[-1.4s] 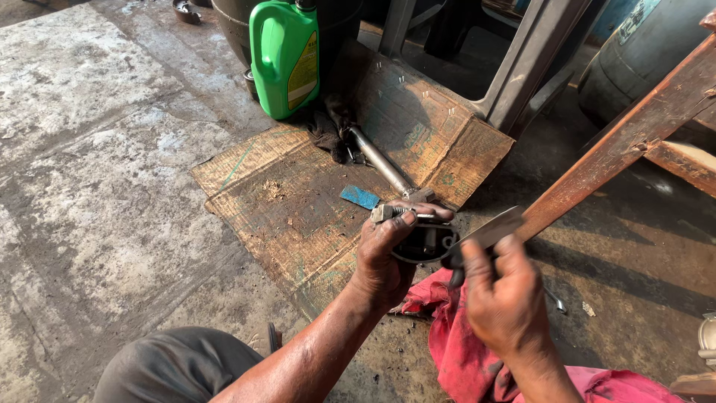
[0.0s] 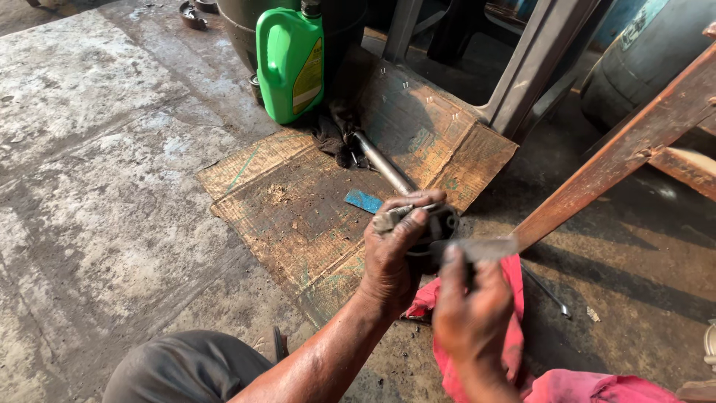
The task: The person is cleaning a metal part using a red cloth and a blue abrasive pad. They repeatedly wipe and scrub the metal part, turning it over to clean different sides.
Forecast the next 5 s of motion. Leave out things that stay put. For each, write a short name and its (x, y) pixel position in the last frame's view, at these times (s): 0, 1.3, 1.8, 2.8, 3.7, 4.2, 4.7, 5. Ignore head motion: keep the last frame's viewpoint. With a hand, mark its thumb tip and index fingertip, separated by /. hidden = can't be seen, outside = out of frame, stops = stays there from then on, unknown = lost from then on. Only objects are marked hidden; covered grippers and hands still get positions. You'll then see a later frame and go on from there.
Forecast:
grey domed metal part: (425, 229) (413, 233) (414, 229) (420, 241) (402, 223) (413, 234) stops
flat metal scraper blade: (479, 249) (468, 258) (474, 240) (454, 248) (508, 299) hidden hidden hidden
red cloth: (492, 325) (492, 325) (492, 325) (492, 325) (477, 321) (463, 264) (460, 262) (452, 263)
left hand: (422, 212)/(429, 197) (382, 214)/(412, 200) (378, 218)/(413, 203) (392, 214)/(442, 222) (362, 191)/(417, 196) (393, 204)/(435, 223) (397, 210)/(436, 221) (384, 206)/(416, 206)
right hand: (459, 251)/(454, 254) (439, 263)/(449, 282) (439, 247)/(432, 264) (420, 260)/(426, 268) (498, 308)/(511, 301) (425, 293)/(427, 257) (452, 280)/(449, 274) (460, 278)/(458, 262)

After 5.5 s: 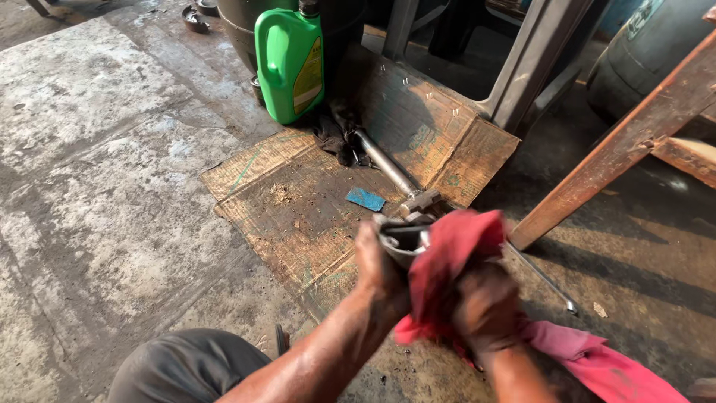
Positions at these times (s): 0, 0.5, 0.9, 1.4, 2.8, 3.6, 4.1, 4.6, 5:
grey domed metal part: (404, 241) (443, 259) (451, 260) hidden (408, 237) (432, 242) (443, 241) (439, 247) (447, 250)
flat metal scraper blade: hidden hidden (558, 234) hidden (516, 259) (523, 243) (483, 265) (479, 242) (486, 243)
red cloth: (450, 266) (466, 280) (508, 286) (446, 288) (472, 305) (464, 331) stops
left hand: (371, 215)/(412, 216) (420, 224)/(473, 244) (443, 211)/(477, 247) (443, 224)/(464, 240) (370, 191)/(430, 205) (439, 234)/(451, 216) (459, 253)/(435, 196) (458, 259)/(430, 196) (462, 270)/(443, 199)
right hand: (462, 269)/(458, 273) (469, 258)/(484, 234) (527, 214)/(510, 215) (448, 249)/(461, 220) (489, 254)/(514, 251) (513, 234)/(532, 228) (481, 247)/(487, 238) (474, 249)/(481, 232) (475, 248)/(482, 242)

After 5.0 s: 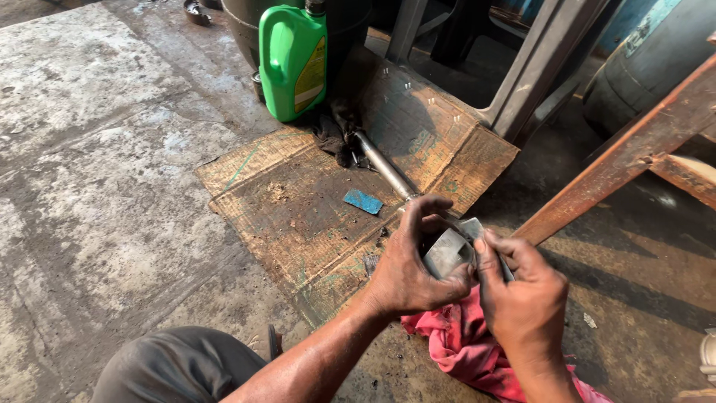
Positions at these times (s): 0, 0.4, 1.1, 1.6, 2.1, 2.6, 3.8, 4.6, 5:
grey domed metal part: (449, 253) (426, 236) (432, 239) (432, 240) (436, 248) (456, 264) (439, 242) (458, 255) (451, 253)
flat metal scraper blade: (487, 246) (514, 236) (469, 240) (462, 249) (463, 236) (468, 234) (478, 237) (480, 234) (490, 247)
left hand: (463, 273)/(447, 201) (443, 247)/(416, 192) (451, 249)/(422, 202) (456, 246)/(427, 200) (452, 264)/(430, 208) (475, 282)/(466, 199) (450, 258)/(430, 183) (471, 278)/(450, 171) (463, 271)/(433, 162)
right hand: (476, 251)/(482, 245) (508, 242)/(518, 222) (472, 249)/(476, 227) (478, 260)/(470, 227) (469, 250)/(470, 226) (474, 247)/(475, 224) (488, 251)/(479, 220) (490, 248)/(490, 214) (504, 262)/(494, 239)

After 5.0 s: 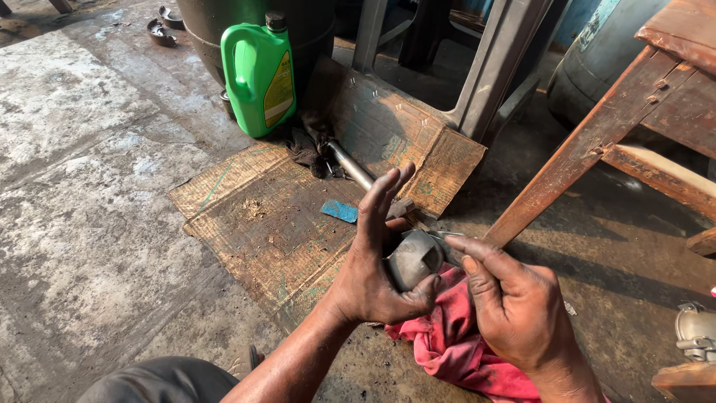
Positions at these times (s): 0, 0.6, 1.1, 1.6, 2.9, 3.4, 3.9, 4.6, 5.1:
grey domed metal part: (414, 259) (424, 267) (414, 255) (420, 251) (417, 263) (419, 263) (371, 226) (418, 276) (425, 278)
flat metal scraper blade: (454, 249) (439, 238) (482, 239) (449, 244) (445, 240) (450, 250) (469, 282) (473, 273) (467, 264)
left hand: (429, 275)/(389, 171) (436, 294)/(411, 179) (428, 275)/(397, 178) (439, 270)/(392, 189) (433, 293)/(419, 203) (431, 283)/(418, 198) (386, 237)/(358, 164) (425, 304)/(429, 205) (434, 305)/(441, 209)
right hand: (468, 263)/(458, 240) (447, 253)/(438, 231) (505, 243)/(508, 218) (455, 255)/(459, 237) (454, 251)/(457, 262) (447, 250)/(457, 275) (454, 301)/(461, 282) (454, 281)/(447, 262) (448, 266)/(443, 256)

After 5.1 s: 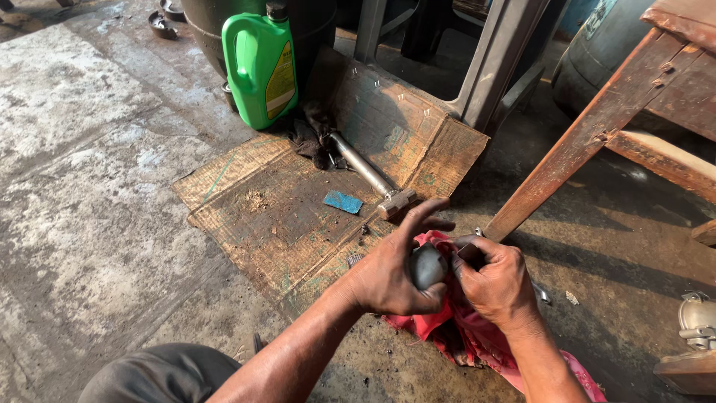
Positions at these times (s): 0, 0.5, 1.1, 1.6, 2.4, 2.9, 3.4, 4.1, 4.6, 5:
grey domed metal part: (427, 265) (438, 265) (445, 283) (419, 246) (413, 232) (434, 258) (430, 256) (437, 256) (424, 241) (449, 269)
red cloth: (461, 317) (493, 284) (487, 327) (487, 277) (481, 278) (465, 315) (468, 330) (461, 317) (463, 314) (482, 312)
left hand: (436, 292)/(444, 197) (446, 299)/(445, 189) (445, 317)/(469, 208) (430, 278)/(418, 173) (428, 249)/(387, 150) (440, 297)/(450, 190) (450, 292)/(438, 183) (449, 291)/(429, 186) (441, 274)/(436, 206) (444, 303)/(469, 238)
right hand: (451, 255)/(446, 245) (523, 217)/(522, 218) (467, 257)/(457, 256) (513, 221)/(521, 221) (488, 227)/(471, 224) (459, 243)/(463, 242) (461, 234)/(459, 238) (467, 232)/(467, 241) (469, 238)/(454, 219) (516, 218)/(514, 235)

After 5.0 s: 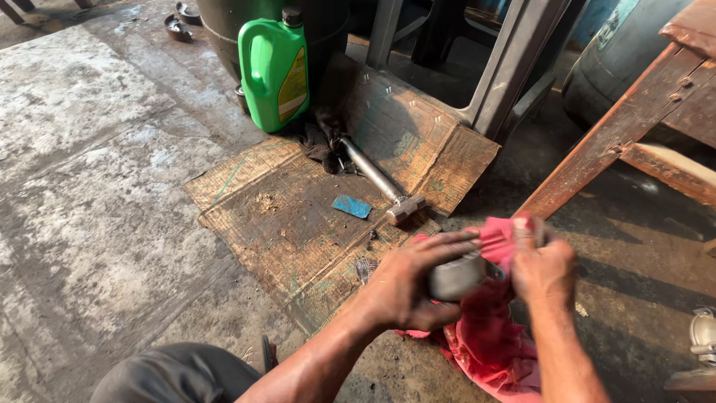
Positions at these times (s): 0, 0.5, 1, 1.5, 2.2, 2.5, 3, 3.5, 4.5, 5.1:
grey domed metal part: (456, 275) (418, 244) (355, 189) (294, 182) (313, 187) (305, 188) (396, 229) (419, 237) (416, 233) (422, 230)
flat metal scraper blade: hidden (462, 264) (429, 273) (409, 278) (409, 278) (409, 278) hidden hidden hidden hidden
red cloth: (490, 319) (453, 321) (439, 278) (427, 294) stops
blue abrasive pad: (351, 206) (351, 206) (351, 206) (351, 206) (387, 211) (407, 213) (454, 219) (434, 210) (438, 204) (438, 194)
left hand: (452, 309)/(477, 245) (428, 274)/(431, 218) (377, 211)/(353, 166) (317, 189)/(283, 170) (333, 192)/(304, 163) (327, 187)/(304, 173) (416, 246)/(400, 205) (431, 264)/(409, 186) (433, 259)/(404, 179) (436, 262)/(413, 173)
right hand: (524, 226)/(521, 242) (465, 264)/(455, 220) (489, 298)/(481, 281) (380, 200)/(388, 188) (336, 221)/(344, 215) (384, 196)/(375, 199) (454, 242)/(467, 218) (442, 229)/(446, 217) (448, 226)/(453, 210) (444, 218)/(449, 206)

